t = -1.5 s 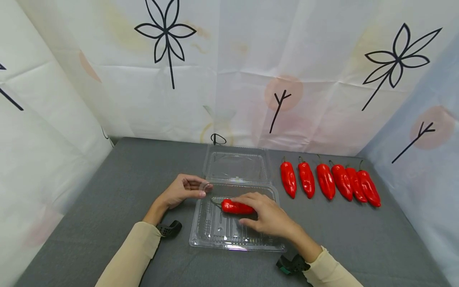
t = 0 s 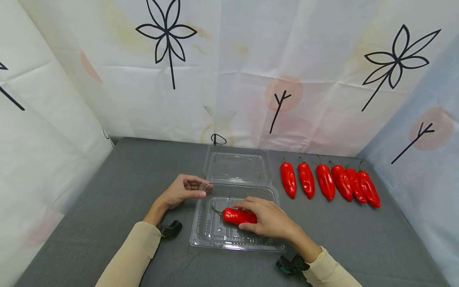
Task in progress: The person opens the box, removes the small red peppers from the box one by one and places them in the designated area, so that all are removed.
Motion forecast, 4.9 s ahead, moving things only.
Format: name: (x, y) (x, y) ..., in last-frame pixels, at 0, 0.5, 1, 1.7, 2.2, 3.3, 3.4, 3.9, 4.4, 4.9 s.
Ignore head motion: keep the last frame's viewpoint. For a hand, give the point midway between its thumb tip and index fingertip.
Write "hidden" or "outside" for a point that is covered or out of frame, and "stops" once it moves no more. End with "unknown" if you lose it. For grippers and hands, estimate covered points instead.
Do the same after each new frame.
small red pepper: (240, 217) (241, 217) (241, 214) (242, 213) (241, 215) (265, 193) (270, 191) (292, 182) (313, 178) (335, 176)
right hand: (235, 218) (235, 220) (235, 217) (234, 215) (234, 216) (259, 194) (263, 192) (289, 183) (310, 178) (334, 174)

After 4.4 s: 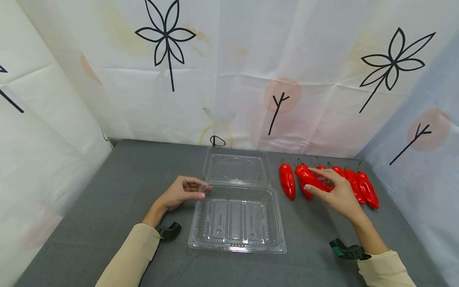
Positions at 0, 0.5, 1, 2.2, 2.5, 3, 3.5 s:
small red pepper: (311, 179) (334, 177) (363, 176) (378, 181) (381, 183) (375, 186) hidden
right hand: (308, 179) (333, 175) (362, 174) (383, 180) (384, 181) (379, 185) unknown

